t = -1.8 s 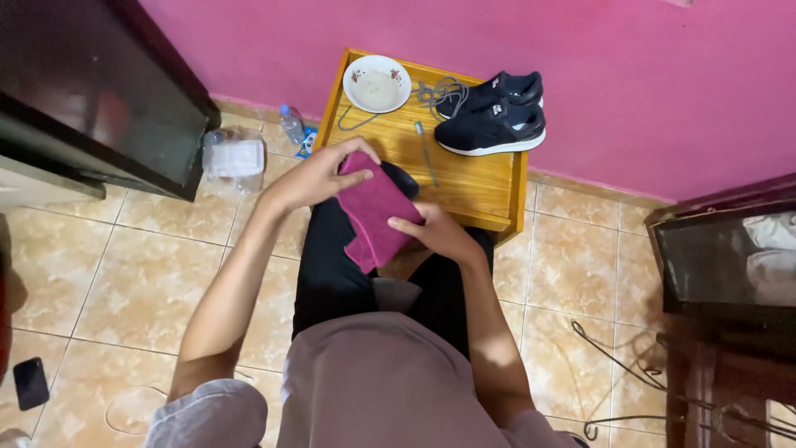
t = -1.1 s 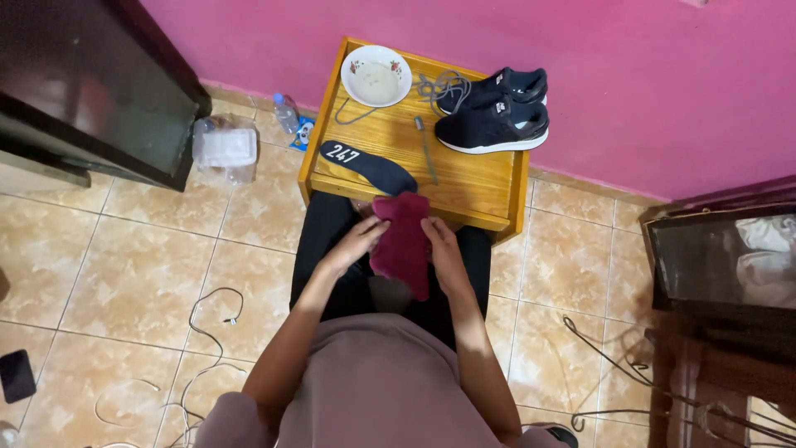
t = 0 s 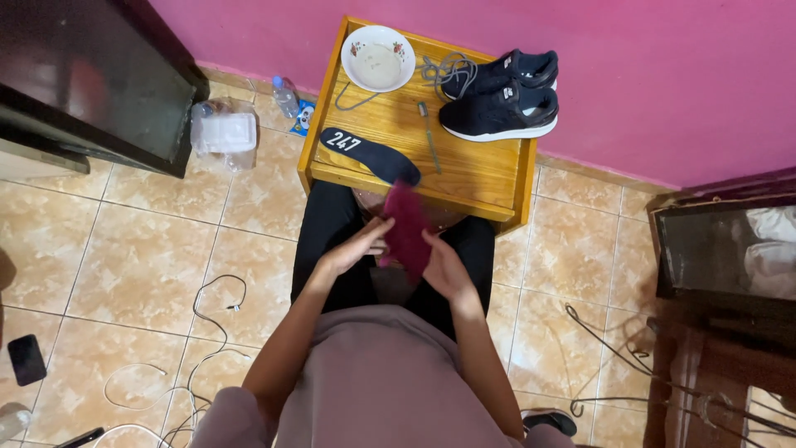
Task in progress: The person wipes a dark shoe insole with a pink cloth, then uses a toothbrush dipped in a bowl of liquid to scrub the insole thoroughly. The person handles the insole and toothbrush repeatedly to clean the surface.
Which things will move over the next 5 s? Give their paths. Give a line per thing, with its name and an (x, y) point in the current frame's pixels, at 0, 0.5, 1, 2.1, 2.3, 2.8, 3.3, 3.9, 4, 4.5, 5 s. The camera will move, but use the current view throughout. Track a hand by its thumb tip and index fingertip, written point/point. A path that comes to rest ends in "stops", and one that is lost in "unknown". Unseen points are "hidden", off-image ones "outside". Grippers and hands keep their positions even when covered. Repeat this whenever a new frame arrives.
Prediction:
pink cloth: (405, 230) (419, 218) (415, 222) (407, 227) (411, 232) (434, 244) (437, 228) (435, 224) (433, 221) (479, 234) (477, 241)
toothbrush: (430, 137) (430, 137) (430, 137) (430, 137) (430, 137) (430, 137) (430, 137) (430, 137) (430, 137) (428, 128) (415, 112)
left hand: (398, 214)/(380, 219) (392, 213)/(382, 219) (387, 207)/(380, 212) (389, 220)/(389, 208) (394, 203)/(393, 199) (417, 244)/(416, 203) (429, 208)/(425, 192) (402, 208)/(418, 195) (402, 211)/(416, 196) (427, 161)/(439, 151) (380, 149)/(390, 127)
right hand: (419, 225)/(405, 220) (433, 226)/(437, 201) (422, 228)/(436, 205) (422, 228)/(424, 227) (417, 224)/(419, 210) (439, 246)/(443, 224) (457, 223)/(462, 208) (470, 213)/(453, 204) (486, 210)/(446, 200) (479, 221)/(477, 220) (479, 236)/(470, 231)

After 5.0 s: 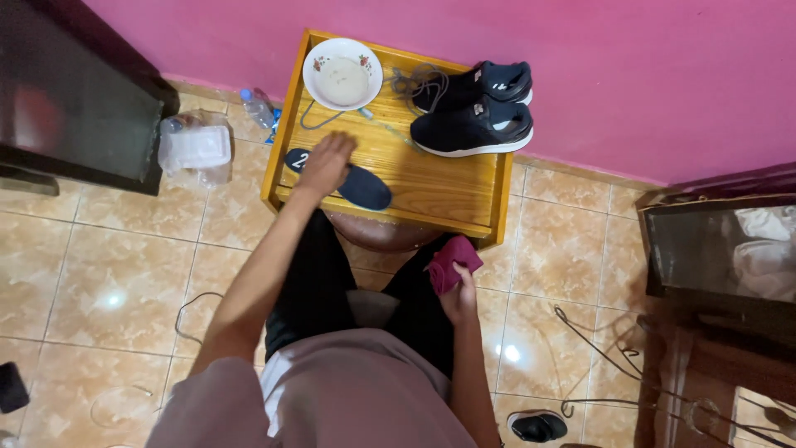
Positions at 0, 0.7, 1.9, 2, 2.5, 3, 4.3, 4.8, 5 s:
pink cloth: (453, 263) (438, 249) (423, 167) (408, 160) (373, 175) (443, 171) (448, 189) (342, 178) (360, 186)
dark insole with blue underside: (346, 182) (381, 171) (379, 171) (377, 169) (385, 174) (382, 175) (378, 177) (389, 173) (390, 174)
left hand: (349, 170)/(357, 146) (345, 179)/(336, 166) (332, 179)/(333, 175) (337, 182)/(333, 173) (341, 186)/(340, 168) (338, 186)/(339, 165) (339, 187)/(341, 169) (333, 182)/(335, 169) (334, 179)/(332, 169)
right hand: (454, 258)/(445, 252) (433, 246)/(445, 236) (433, 176)/(426, 165) (413, 169)/(408, 157) (374, 183)/(375, 174) (444, 187)/(443, 158) (456, 203)/(444, 179) (344, 180)/(346, 172) (368, 201)/(351, 180)

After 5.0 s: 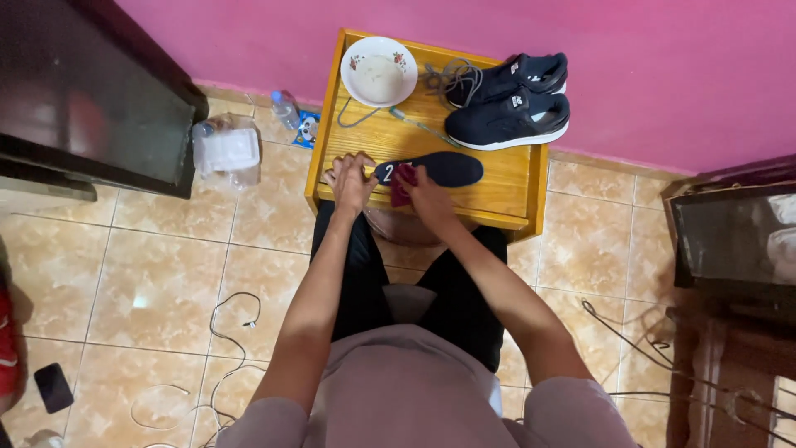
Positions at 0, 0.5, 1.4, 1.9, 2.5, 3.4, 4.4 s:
pink cloth: (402, 183) (433, 179) (401, 177) (491, 185) (500, 265) (457, 212) (476, 182)
dark insole with blue underside: (429, 171) (419, 172) (431, 171) (429, 170) (414, 172) (416, 180) (416, 183)
left hand: (373, 177)/(371, 168) (373, 178)/(376, 170) (381, 181)/(380, 167) (383, 180)/(381, 170) (467, 180)/(479, 167) (374, 173)/(366, 173) (375, 175)/(363, 173)
right hand: (409, 197)/(393, 178) (444, 199)/(429, 168) (409, 181)/(393, 166) (480, 203)/(492, 168) (504, 256)/(504, 256) (459, 212)/(468, 189) (481, 195)/(476, 172)

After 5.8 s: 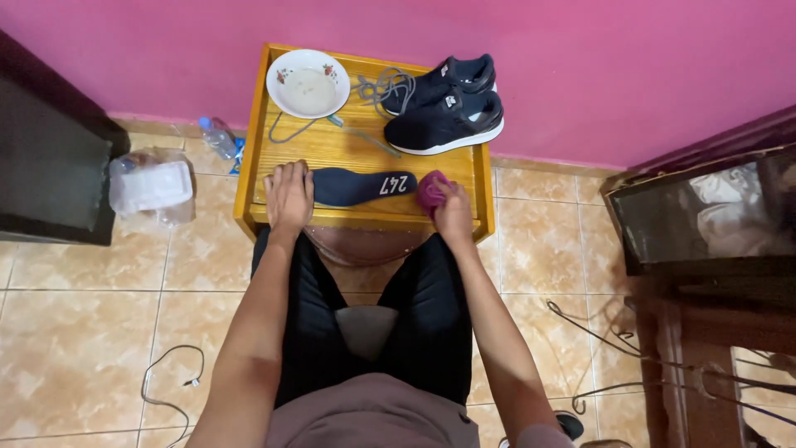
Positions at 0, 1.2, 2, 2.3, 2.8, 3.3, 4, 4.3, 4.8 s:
pink cloth: (432, 192) (473, 187) (476, 188) (471, 186) (466, 186) (473, 186) stops
dark insole with blue underside: (361, 187) (362, 186) (364, 184) (362, 186) (357, 185) (351, 178) (330, 165) (326, 166) (330, 157)
toothbrush: (364, 136) (364, 136) (364, 136) (364, 136) (364, 136) (356, 129) (418, 199) (423, 207) (412, 211)
left hand: (313, 172)/(305, 175) (315, 173)/(307, 175) (315, 170)/(308, 175) (314, 172)/(306, 174) (310, 175)/(306, 171) (307, 185)/(312, 175) (293, 180)/(285, 174) (284, 184)/(271, 181) (293, 180)/(280, 166)
right hand: (443, 203)/(433, 179) (487, 174)/(493, 170) (501, 173)/(519, 164) (478, 188)/(493, 176) (463, 175)/(479, 153) (383, 151)/(375, 134) (428, 227)/(425, 222) (432, 232)/(429, 229) (425, 233)/(420, 231)

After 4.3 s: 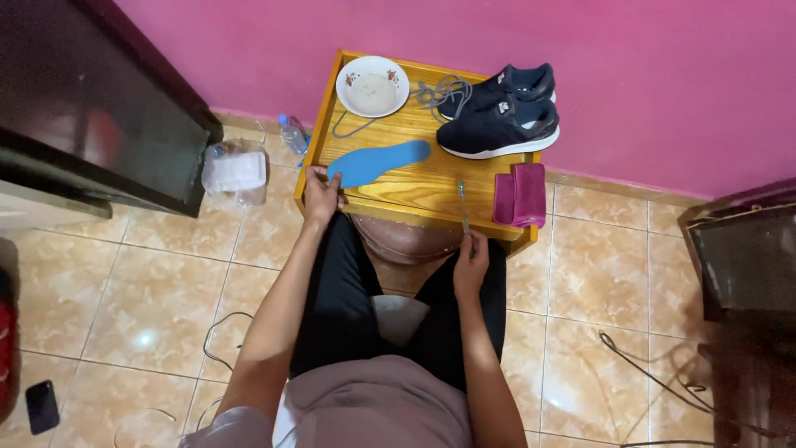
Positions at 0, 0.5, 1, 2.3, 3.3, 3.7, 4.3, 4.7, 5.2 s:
toothbrush: (464, 208) (453, 211) (410, 189) (381, 95) (375, 86) (375, 91) (380, 91) (378, 90) (388, 95)
left hand: (338, 175)/(327, 171) (346, 171)/(336, 157) stops
right hand: (471, 233)/(468, 231) (463, 233)/(459, 232) (421, 213)/(421, 211) (400, 102)/(396, 103) (397, 94)/(392, 95) (393, 99)/(391, 98) (397, 101)/(396, 101) (394, 97)/(393, 97) (402, 98)/(402, 101)

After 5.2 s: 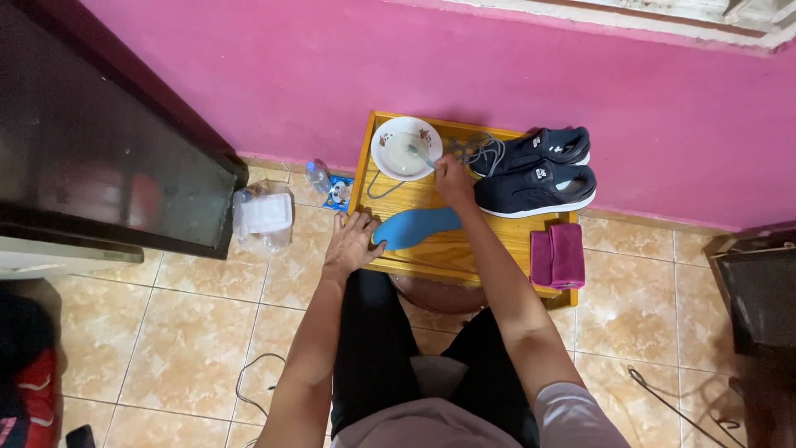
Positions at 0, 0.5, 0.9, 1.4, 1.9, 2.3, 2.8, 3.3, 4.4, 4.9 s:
toothbrush: (424, 158) (422, 155) (422, 159) (420, 158) (422, 149) (421, 160) (425, 164) (431, 163) (458, 241) (409, 256)
left hand: (385, 244)/(378, 226) (385, 244)/(378, 226) (385, 244)/(379, 226) (385, 243)/(378, 226) (387, 245)/(385, 231) (389, 248)/(384, 228) (391, 253)/(385, 235) (391, 255)/(387, 236) (391, 260)/(383, 254) (393, 260)/(385, 254)
right hand: (439, 162)/(438, 163) (436, 161)/(435, 164) (435, 161)/(434, 164) (436, 166)/(435, 165) (436, 159)/(434, 157) (436, 159)/(434, 160) (441, 175)/(439, 173) (445, 177)/(441, 179) (465, 269)/(464, 248) (421, 279)/(411, 260)

